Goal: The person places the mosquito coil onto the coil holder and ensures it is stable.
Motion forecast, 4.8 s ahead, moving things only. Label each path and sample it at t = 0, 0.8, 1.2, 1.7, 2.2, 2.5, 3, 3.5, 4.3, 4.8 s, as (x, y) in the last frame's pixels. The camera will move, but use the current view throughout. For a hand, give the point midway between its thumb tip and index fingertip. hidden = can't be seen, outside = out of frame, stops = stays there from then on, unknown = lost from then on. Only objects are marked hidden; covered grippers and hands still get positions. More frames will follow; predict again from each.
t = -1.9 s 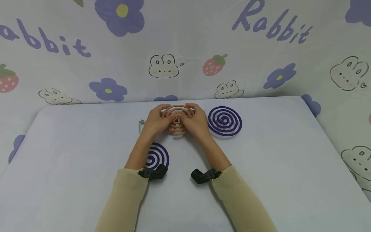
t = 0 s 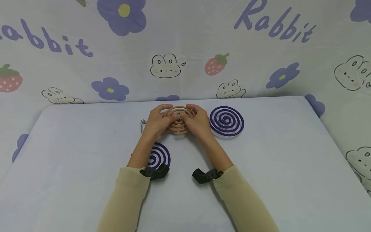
left hand: (179, 111) (179, 112) (179, 111) (180, 111) (179, 111) (179, 111) (178, 111) (178, 111) (172, 111) (158, 115)
right hand: (187, 111) (187, 110) (187, 110) (186, 110) (187, 110) (188, 110) (188, 111) (188, 109) (183, 104) (173, 114)

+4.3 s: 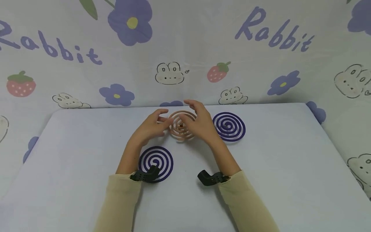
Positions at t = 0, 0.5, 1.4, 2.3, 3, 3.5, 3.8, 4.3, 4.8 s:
purple spiral mosquito coil: (155, 164) (155, 164) (155, 164) (155, 164) (154, 164) (153, 162) (153, 159) (147, 142) (144, 127)
left hand: (175, 115) (162, 119) (153, 150) (154, 161) (154, 161) (155, 160) (155, 158) (148, 144) (143, 129)
right hand: (187, 109) (177, 119) (161, 154) (164, 159) (162, 159) (161, 158) (162, 156) (159, 139) (156, 119)

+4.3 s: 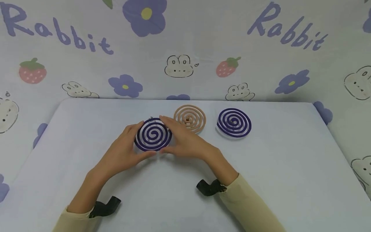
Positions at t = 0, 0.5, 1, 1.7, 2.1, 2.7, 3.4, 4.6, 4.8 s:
purple spiral mosquito coil: (153, 135) (149, 120) (151, 112) (153, 114) (151, 115) (149, 118) (146, 117) (147, 119) (145, 121)
left hand: (156, 136) (151, 121) (149, 113) (150, 114) (151, 114) (150, 116) (147, 114) stops
right hand: (166, 132) (164, 112) (162, 104) (163, 102) (160, 105) (159, 109) (158, 108) (157, 110) (156, 111)

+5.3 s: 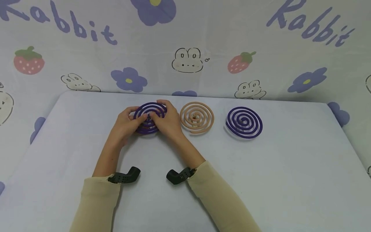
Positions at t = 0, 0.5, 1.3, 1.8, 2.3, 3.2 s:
left hand: (151, 112) (151, 111) (149, 110) (149, 110) (149, 110) (144, 102)
right hand: (161, 108) (161, 108) (162, 108) (162, 105) (161, 99) (164, 108)

